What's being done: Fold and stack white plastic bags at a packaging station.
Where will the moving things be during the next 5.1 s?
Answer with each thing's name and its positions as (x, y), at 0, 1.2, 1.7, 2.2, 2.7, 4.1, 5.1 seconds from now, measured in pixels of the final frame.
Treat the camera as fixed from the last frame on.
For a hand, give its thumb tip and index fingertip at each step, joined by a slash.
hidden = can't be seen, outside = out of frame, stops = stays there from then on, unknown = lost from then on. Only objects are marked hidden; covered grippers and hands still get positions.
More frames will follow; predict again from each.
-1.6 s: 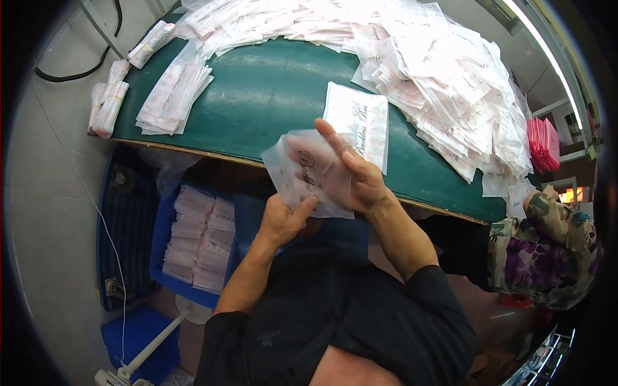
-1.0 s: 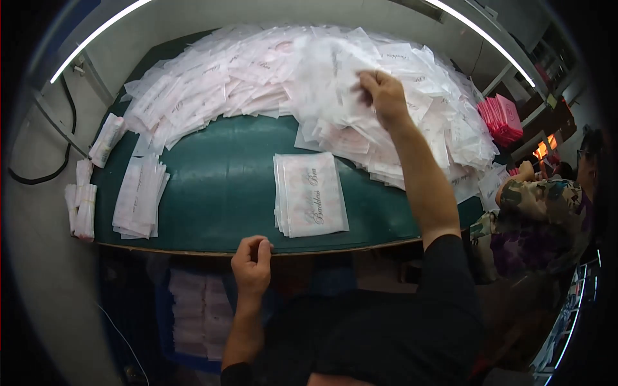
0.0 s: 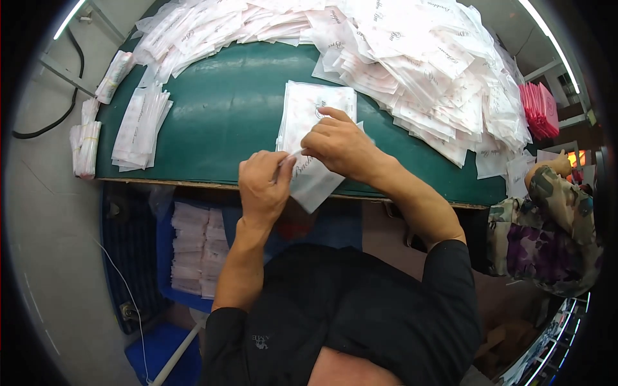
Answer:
frosted plastic zip bag with script lettering: (319, 170) (259, 237) (264, 243) (249, 225) (314, 84) hidden hidden
frosted plastic zip bag with script lettering: (317, 110) (317, 110) (317, 110) (317, 110) hidden (288, 208) (256, 233)
left hand: (294, 158)/(289, 158) (231, 239)/(225, 239) (226, 281)/(219, 220) (280, 235)/(277, 224) (245, 184)/(254, 190) (247, 204)/(243, 203) (223, 237)/(221, 236)
right hand: (310, 155)/(306, 146) (296, 219)/(287, 209) (275, 243)/(263, 239) (259, 204)/(220, 184) (359, 71)/(355, 74) (272, 189)/(269, 181) (276, 234)/(264, 220)

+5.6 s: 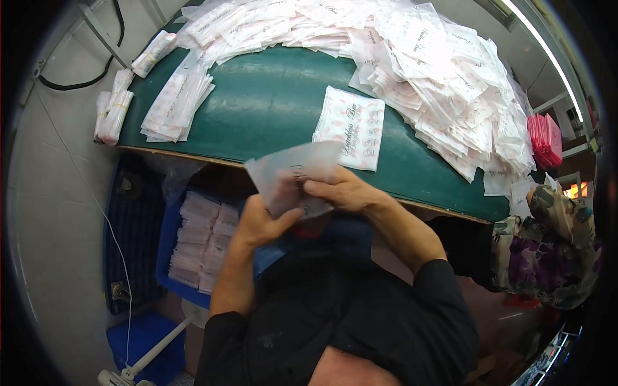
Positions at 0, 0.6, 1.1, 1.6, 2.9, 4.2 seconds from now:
frosted plastic zip bag with script lettering: (293, 179) (333, 129) (416, 16) hidden hidden hidden
frosted plastic zip bag with script lettering: (351, 127) (351, 127) (351, 127) (353, 127) (327, 181) (290, 191)
left hand: (301, 217)/(295, 184) (304, 141)/(302, 143) (339, 123)/(330, 106) (338, 127)/(328, 116) (306, 161)/(300, 159) (317, 219)/(312, 197)
right hand: (303, 188)/(284, 180) (356, 123)/(355, 131) (414, 25)/(423, 16) (362, 135)/(360, 118) (319, 159)/(315, 152) (304, 189)/(276, 183)

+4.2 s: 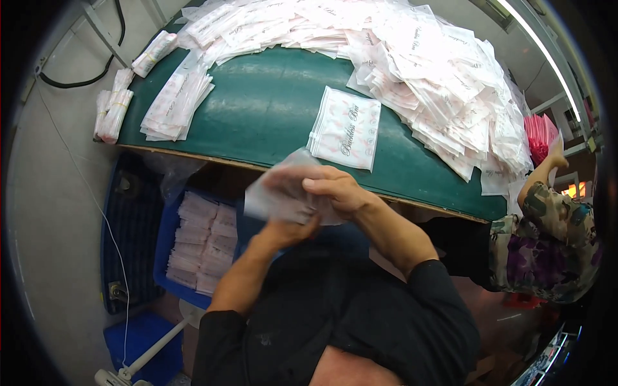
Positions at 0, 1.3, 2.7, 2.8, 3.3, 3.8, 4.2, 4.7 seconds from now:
frosted plastic zip bag with script lettering: (290, 191) (321, 124) hidden hidden hidden hidden hidden hidden
frosted plastic zip bag with script lettering: (346, 128) (346, 128) (346, 138) (346, 139) (330, 182) (318, 188) (317, 193) (312, 187)
left hand: (317, 218)/(312, 196) (288, 139)/(293, 147) (324, 131)/(318, 123) (323, 133)/(317, 127) (300, 156)/(293, 155) (289, 175)/(282, 173) (291, 181)/(285, 180) (281, 176)/(275, 174)
right hand: (306, 186)/(278, 180) (355, 134)/(349, 137) (344, 129)/(336, 109) (340, 130)/(331, 109) (329, 150)/(332, 143) (296, 176)/(291, 169) (299, 184)/(293, 177) (334, 182)/(338, 176)

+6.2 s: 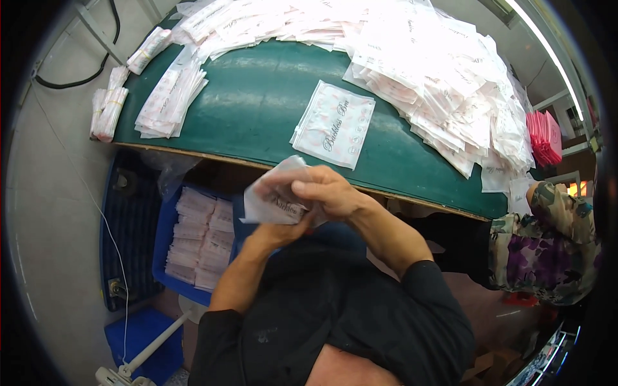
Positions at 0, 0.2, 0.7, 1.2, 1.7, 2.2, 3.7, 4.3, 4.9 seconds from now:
frosted plastic zip bag with script lettering: (283, 195) (301, 173) (323, 112) (395, 40) (392, 44) hidden hidden hidden hidden
frosted plastic zip bag with script lettering: (334, 125) (334, 125) (334, 125) (334, 125) (337, 155) (313, 174) (300, 197) (290, 182) (307, 200)
left hand: (313, 219)/(303, 188) (321, 207)/(318, 184) (305, 142)/(304, 142) (323, 112)/(315, 102) (320, 118)/(315, 114) (284, 146)/(281, 145) (299, 177)/(298, 172) (298, 202)/(302, 183) (281, 167)/(278, 169)
right hand: (294, 189)/(266, 181) (328, 156)/(294, 129) (355, 120)/(345, 119) (389, 62)/(392, 43) (341, 112)/(341, 100) (300, 145)/(291, 137) (305, 201)/(299, 190) (305, 166)/(281, 155) (285, 226)/(276, 217)

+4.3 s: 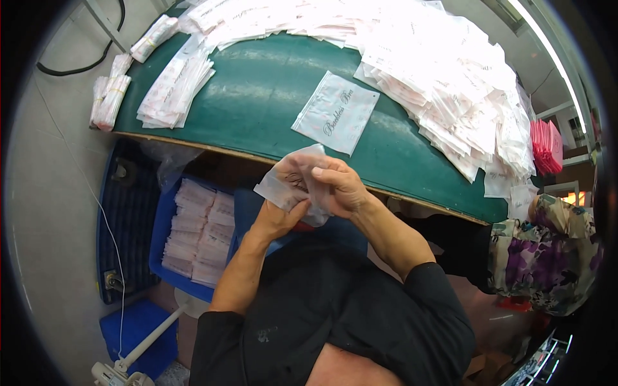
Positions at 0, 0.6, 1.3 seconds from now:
frosted plastic zip bag with script lettering: (295, 183) (298, 195) (293, 146)
left hand: (306, 205)/(310, 186) (292, 170)/(287, 172) (275, 172)/(273, 174)
right hand: (317, 170)/(291, 158) (292, 230)/(282, 220) (312, 168)/(301, 171)

